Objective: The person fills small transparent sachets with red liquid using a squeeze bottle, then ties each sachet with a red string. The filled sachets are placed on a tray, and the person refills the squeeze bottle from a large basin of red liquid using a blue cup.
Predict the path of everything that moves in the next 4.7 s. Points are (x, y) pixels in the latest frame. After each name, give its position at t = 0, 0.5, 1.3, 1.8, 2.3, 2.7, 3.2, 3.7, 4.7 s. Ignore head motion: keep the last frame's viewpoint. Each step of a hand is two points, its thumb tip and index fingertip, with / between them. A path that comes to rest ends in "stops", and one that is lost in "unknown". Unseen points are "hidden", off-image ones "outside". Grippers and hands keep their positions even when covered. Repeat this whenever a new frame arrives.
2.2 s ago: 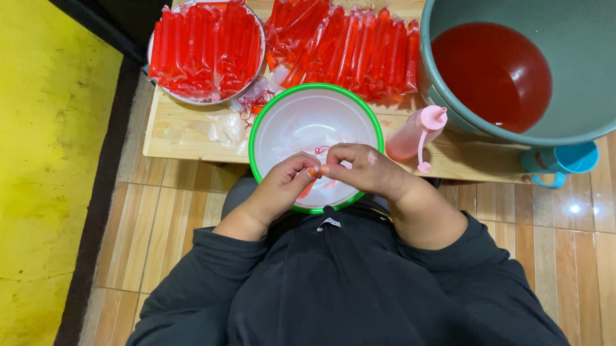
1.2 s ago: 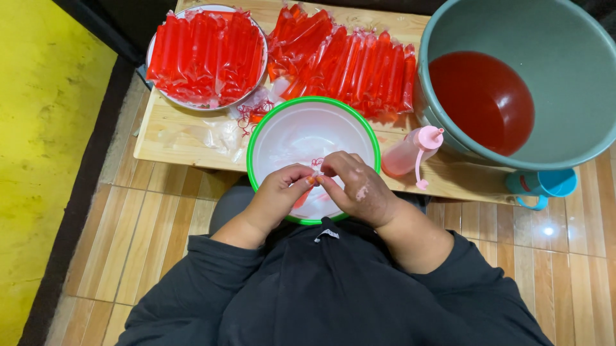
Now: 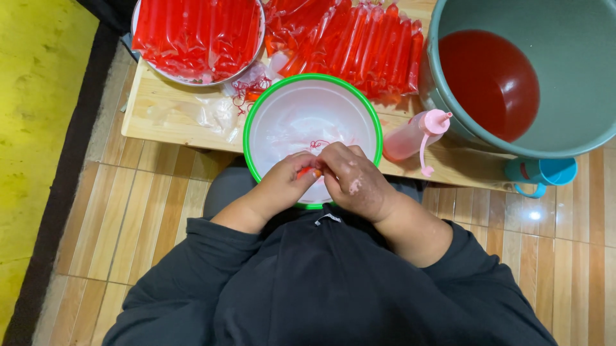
clear sachet of red liquid: (305, 173) (308, 179) (296, 159) (308, 165) (367, 72) (389, 52) stops
clear plastic sachet: hidden hidden hidden hidden (320, 147) (320, 147) (320, 147) (313, 148) (304, 158)
left hand: (320, 173)/(325, 171) (325, 177)/(332, 176) (304, 152)/(308, 151) (299, 141)/(307, 139) (287, 149)/(289, 131) (294, 167)/(297, 153) (287, 154)/(291, 140) (293, 162)/(300, 147) (288, 158)/(287, 172)
right hand: (324, 170)/(319, 170) (337, 169)/(341, 180) (327, 177)/(328, 145) (307, 188)/(308, 157) (357, 97)/(369, 70) (388, 71)/(398, 41) (332, 137)/(331, 129) (327, 151)/(329, 150) (337, 152)/(331, 149)

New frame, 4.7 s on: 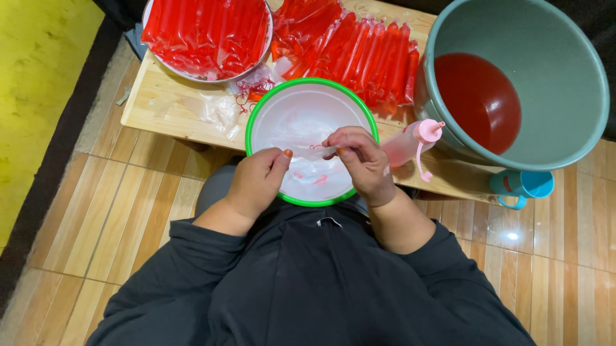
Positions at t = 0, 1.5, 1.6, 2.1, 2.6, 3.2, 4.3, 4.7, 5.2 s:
clear plastic sachet: (306, 154) (318, 152) (321, 151) (307, 147) (327, 153) (335, 157) (313, 170) (308, 174) (305, 169)
squeeze bottle with pink cap: (409, 143) (409, 143) (409, 143) (409, 143) (408, 142) (416, 161) (395, 75) (391, 70) (389, 76)
left hand: (289, 154)/(286, 168) (310, 159)/(320, 142) (310, 158)/(316, 146) (307, 153)/(309, 157) (315, 157)/(320, 153) (320, 160)/(321, 158) (333, 142)/(341, 146) (337, 145)/(340, 151) (338, 146)/(342, 152)
right hand: (339, 147)/(333, 145) (328, 159)/(325, 153) (334, 157)/(330, 150) (417, 180)/(420, 179) (385, 152)/(420, 137) (417, 177)/(417, 138) (380, 84)/(370, 92) (374, 89)/(361, 92) (384, 87)/(372, 107)

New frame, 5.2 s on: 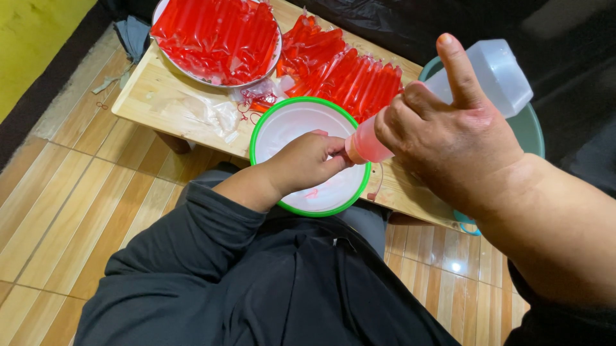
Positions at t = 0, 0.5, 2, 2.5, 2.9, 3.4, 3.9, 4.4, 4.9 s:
clear plastic sachet: (318, 178) (318, 179) (308, 174) (322, 177) (305, 174) (297, 179) (293, 179) (296, 185) (302, 189)
squeeze bottle with pink cap: (436, 103) (434, 105) (396, 168) (403, 166) stops
left hand: (351, 160)/(352, 166) (348, 161)/(352, 169) (313, 158)/(317, 158) (328, 164)/(337, 159) (310, 179)/(310, 152) (302, 163)/(299, 167) (292, 168)/(283, 168) (293, 180)/(287, 178) (306, 187)/(301, 186)
right hand: (419, 112)/(404, 127) (406, 109)/(397, 118) (384, 174)/(419, 160) (336, 192)/(340, 167) (308, 163)/(309, 159) (310, 158)/(308, 159) (300, 162)/(301, 161) (297, 166)/(295, 163) (310, 169)/(314, 170)

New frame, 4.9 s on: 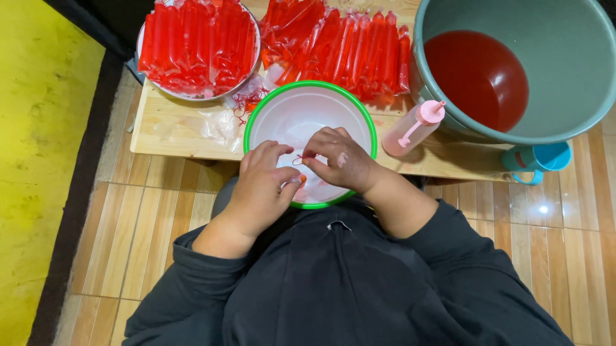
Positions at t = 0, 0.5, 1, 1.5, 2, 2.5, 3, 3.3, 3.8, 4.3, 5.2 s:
clear plastic sachet: (298, 185) (306, 197) (292, 179) (345, 192) (364, 168) (360, 150) (366, 148) (312, 190) (330, 203) (315, 138) (310, 195)
thin red string: (297, 161) (305, 173) (310, 156) hidden hidden hidden hidden (320, 144) (317, 158) (314, 155) (310, 151)
left hand: (301, 181)/(297, 181) (303, 196)/(302, 201) (285, 166)/(281, 173) (302, 176)/(298, 184) (303, 156)/(306, 170) (309, 152)/(311, 161) (314, 157)/(315, 174) (302, 156)/(300, 159) (317, 172)/(308, 178) (296, 121)/(298, 127) (301, 157)/(296, 161)
right hand: (303, 162)/(307, 161) (322, 154)/(321, 159) (343, 116)/(342, 147) (302, 149)/(290, 138) (286, 194)/(275, 171) (286, 204)/(275, 188) (296, 204)/(286, 191) (333, 156)/(335, 156) (322, 143)/(322, 142) (298, 177)/(289, 161) (327, 144)/(319, 121)

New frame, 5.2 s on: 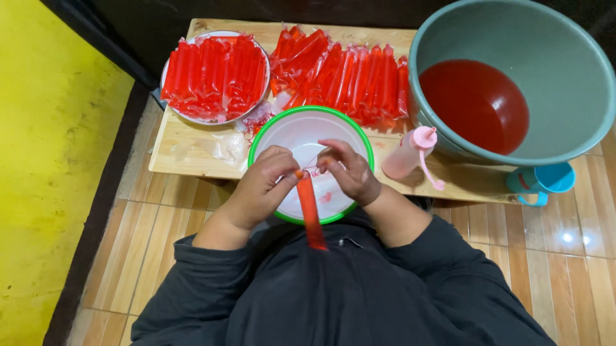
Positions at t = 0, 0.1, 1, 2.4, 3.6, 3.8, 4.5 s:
clear plastic sachet: (310, 210) (304, 196) (300, 182) (306, 192) (315, 192) (314, 199) (317, 186)
thin red string: (311, 168) (304, 165) (301, 162) (326, 174) (322, 174) (330, 181) (327, 181)
left hand: (301, 174)/(297, 178) (303, 172)/(298, 174) (298, 165)/(299, 163) (322, 177)/(327, 174) (317, 171)/(326, 166) (325, 180)/(331, 179) (327, 181)/(328, 180)
right hand: (328, 162)/(321, 141) (313, 173)/(302, 156) (303, 164)/(303, 163) (332, 168)/(334, 174) (328, 178)/(329, 174) (339, 177)/(342, 184) (329, 184)/(317, 178)

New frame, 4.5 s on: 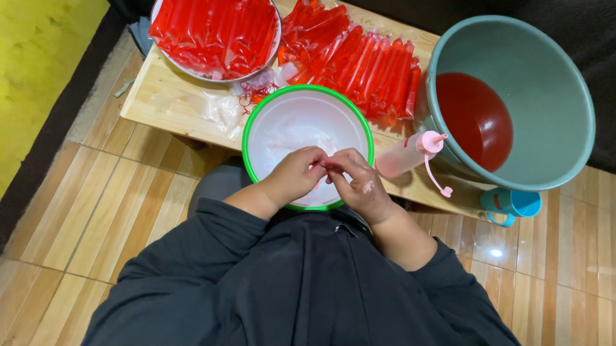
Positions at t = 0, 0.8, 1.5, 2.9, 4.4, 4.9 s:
clear plastic sachet: (317, 171) (311, 183) (324, 173) (336, 143) (392, 62) (393, 69)
left hand: (326, 167)/(328, 167) (323, 161)/(331, 160) (327, 171)/(326, 173) (284, 126)/(309, 134) (287, 158)/(298, 158) (284, 154)/(294, 146)
right hand: (331, 171)/(322, 162) (328, 174)/(330, 168) (352, 161)/(328, 166) (336, 139)/(321, 127) (371, 73)/(392, 47) (350, 188)/(350, 182)

